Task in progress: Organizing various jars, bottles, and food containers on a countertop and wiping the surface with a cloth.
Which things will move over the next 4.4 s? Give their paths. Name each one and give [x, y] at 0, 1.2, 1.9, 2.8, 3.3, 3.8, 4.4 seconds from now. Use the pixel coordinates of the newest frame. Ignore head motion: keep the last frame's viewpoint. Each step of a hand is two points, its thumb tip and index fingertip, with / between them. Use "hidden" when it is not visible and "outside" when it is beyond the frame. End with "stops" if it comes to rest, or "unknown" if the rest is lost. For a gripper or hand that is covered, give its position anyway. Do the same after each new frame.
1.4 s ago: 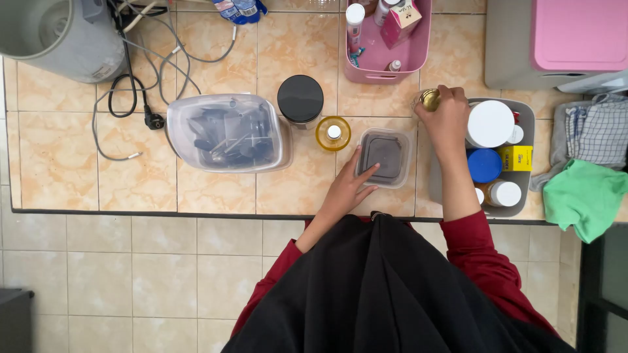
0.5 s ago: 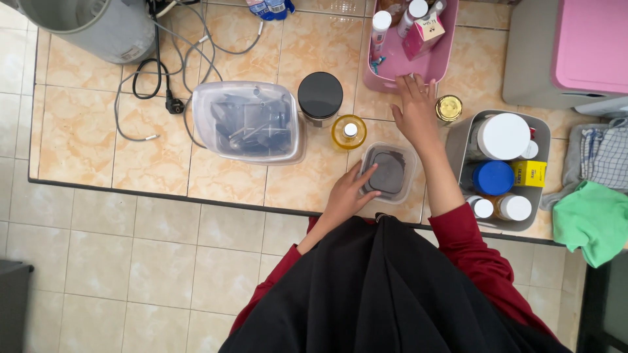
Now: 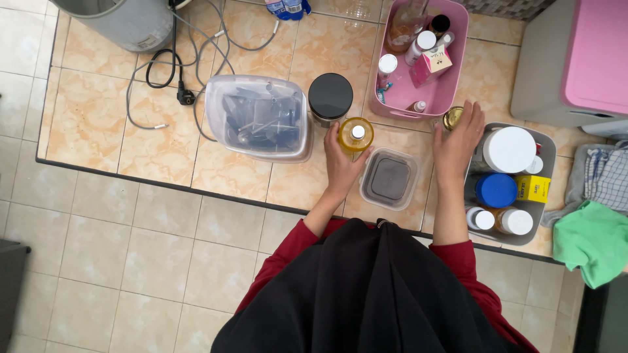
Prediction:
glass jar with gold lid: [451, 120] [488, 114] stops
small square plastic container: [389, 178] [395, 175] [364, 192] [341, 187] [344, 183] [357, 183] [357, 183]
pink plastic basket: [419, 57] [427, 71] [431, 114] [428, 141] stops
round bottle of yellow oil: [355, 134] [335, 135] [335, 135] [335, 135] [335, 135] [335, 135] [354, 139]
slim tube with white cap: [386, 71] [386, 71] [386, 71] [405, 166] [417, 135] [433, 162] [447, 180]
left hand: [371, 149]/[336, 125] [389, 189]/[369, 158] [358, 198]/[343, 169] [337, 192]/[319, 168] [342, 188]/[322, 166] [349, 175]/[331, 154] [368, 150]/[349, 125]
right hand: [438, 126]/[468, 102] [415, 144]/[420, 124] [432, 185]/[432, 169] [394, 176]/[404, 157] [410, 141]/[426, 123] [426, 171]/[440, 150] [431, 198]/[447, 175]

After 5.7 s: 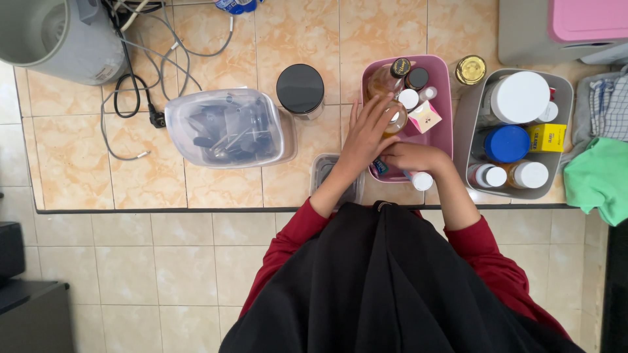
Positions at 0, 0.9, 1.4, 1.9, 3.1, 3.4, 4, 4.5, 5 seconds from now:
slim tube with white cap: [417, 178] [417, 178] [417, 178] [417, 178] [414, 148] [390, 147] [473, 107] [421, 42] [412, 64]
left hand: [398, 140]/[398, 106] [393, 141]/[371, 102] [391, 135]/[372, 99] [391, 138]/[371, 99] [337, 155]/[336, 144] stops
right hand: [386, 161]/[381, 160] [405, 127]/[431, 112] [421, 132]/[433, 112] [421, 133]/[431, 110] [409, 161]/[420, 138] [386, 161]/[392, 137] [482, 113]/[513, 93] [414, 50]/[427, 20] [432, 100]/[438, 83]

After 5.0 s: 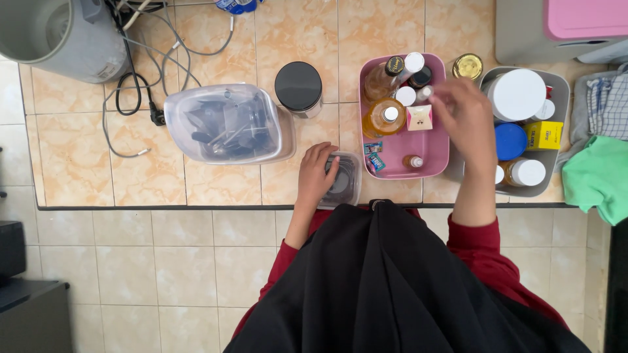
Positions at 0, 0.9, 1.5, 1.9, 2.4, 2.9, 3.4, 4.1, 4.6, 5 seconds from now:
small amber bottle with white cap: [413, 162] [403, 141] [418, 145] [419, 142] [388, 142] [391, 143] [458, 157] [502, 166] [503, 169] [489, 165]
jar with wide black lid: [298, 88] [298, 88] [298, 88] [298, 88] [298, 88] [298, 88] [307, 89] [408, 172] [434, 159] [438, 160]
left hand: [337, 159]/[334, 149] [337, 160]/[335, 150] [337, 159]/[335, 149] [338, 158]/[330, 144] [332, 168]/[314, 154] [334, 116]/[318, 92] [327, 98]/[317, 67] [416, 193]/[419, 160] [449, 180]/[462, 157] [450, 181]/[465, 161]
right hand: [429, 104]/[435, 88] [406, 147]/[407, 136] [422, 150]/[422, 140] [421, 145]/[419, 140] [392, 149]/[393, 139] [393, 149]/[396, 137] [468, 164]/[479, 154] [512, 175]/[526, 172] [512, 177]/[528, 170] [497, 173]/[512, 165]

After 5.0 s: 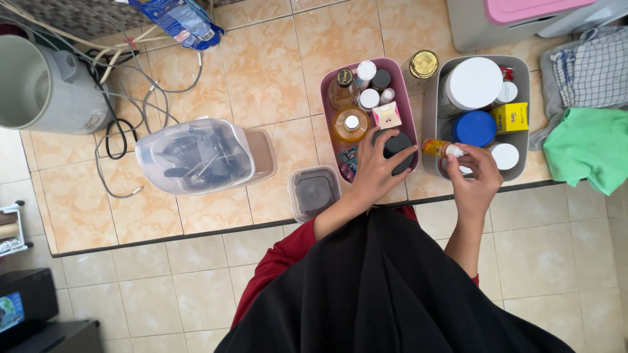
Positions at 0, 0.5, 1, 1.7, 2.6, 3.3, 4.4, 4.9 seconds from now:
pink plastic basket: [369, 120] [369, 120] [369, 120] [369, 120] [369, 120] [369, 120] [351, 102] [315, 89]
small amber bottle with white cap: [442, 149] [434, 147] [420, 156] [419, 159] [320, 167] [311, 150] stops
jar with wide black lid: [392, 152] [324, 118] stops
small blue sachets: [348, 162] [353, 167] hidden hidden [249, 167] stops
left hand: [409, 171]/[415, 149] [348, 166]/[350, 158] [364, 170]/[362, 170] [361, 163]/[362, 163] [340, 196]/[347, 187] [324, 198]/[297, 170] [313, 181]/[289, 166] [314, 182]/[291, 166]
right hand: [451, 155]/[462, 145] [459, 151]/[472, 142] [447, 154]/[457, 145] [444, 154]/[454, 144] [358, 168]/[354, 157] [367, 165]/[366, 157] [379, 159]/[393, 148] [373, 127]/[382, 107]

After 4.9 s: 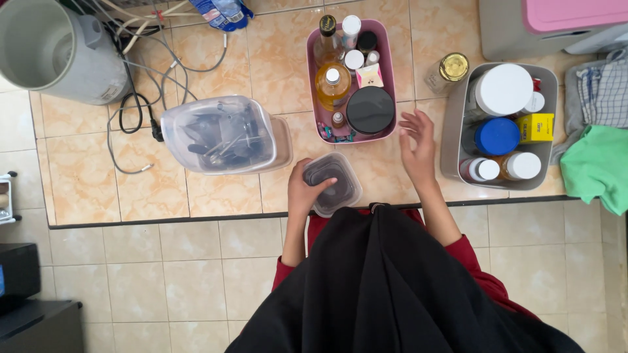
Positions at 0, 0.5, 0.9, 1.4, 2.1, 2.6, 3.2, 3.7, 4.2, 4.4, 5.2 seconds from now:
glass jar with gold lid: [446, 73] [444, 74] [453, 94] [407, 113] [397, 113] [336, 119] [340, 120] [523, 154] [523, 165] [505, 156] [487, 147]
small square plastic container: [332, 183] [338, 186] [345, 183] stops
small amber bottle with white cap: [338, 119] [338, 119] [342, 121] [347, 123] [323, 118] [311, 139] [309, 146] [339, 124] [336, 111] stops
left hand: [334, 179]/[312, 161] [338, 183]/[309, 157] [352, 130]/[352, 118] [345, 123]/[343, 116] [323, 132]/[318, 118] [309, 153]/[302, 141] [307, 158]/[299, 149] [340, 132]/[337, 119] [343, 117]/[340, 107] [345, 115]/[343, 107] [353, 122]/[347, 115]
right hand: [402, 131]/[414, 112] [435, 88]/[435, 73] [451, 105]/[471, 85] [419, 120]/[434, 99] [405, 116]/[418, 98] [323, 117]/[336, 106] [327, 125]/[337, 108] [533, 153]/[553, 141] [530, 166]/[553, 154] [510, 154]/[531, 144] [480, 146]/[501, 128]

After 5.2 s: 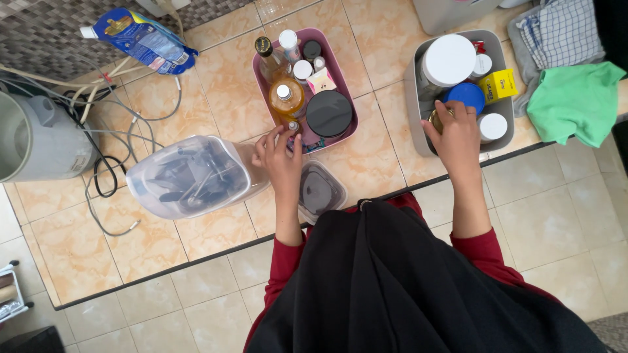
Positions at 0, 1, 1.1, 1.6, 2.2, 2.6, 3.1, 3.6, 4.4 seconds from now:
pink plastic basket: [305, 91] [305, 91] [305, 91] [305, 91] [313, 98] [292, 102] [276, 103] [220, 127] [170, 138]
large clear lidded cutlery container: [192, 176] [192, 176] [192, 176] [192, 176] [206, 183] [166, 205] [145, 219] [125, 225] [113, 217]
left hand: [300, 137]/[292, 132] [302, 143]/[298, 139] [300, 147]/[298, 141] [291, 178]/[268, 171] [252, 179]/[200, 235] [224, 206]/[163, 250] [199, 241]/[146, 251] [181, 244]/[155, 248] [304, 188]/[265, 175]
right hand: [424, 124]/[438, 103] [434, 131]/[437, 104] [446, 125]/[456, 96] [375, 137]/[389, 101] [349, 143]/[355, 105] [332, 145]/[326, 112] [328, 107]/[318, 95] [269, 141]/[262, 118] [418, 106]/[408, 105]

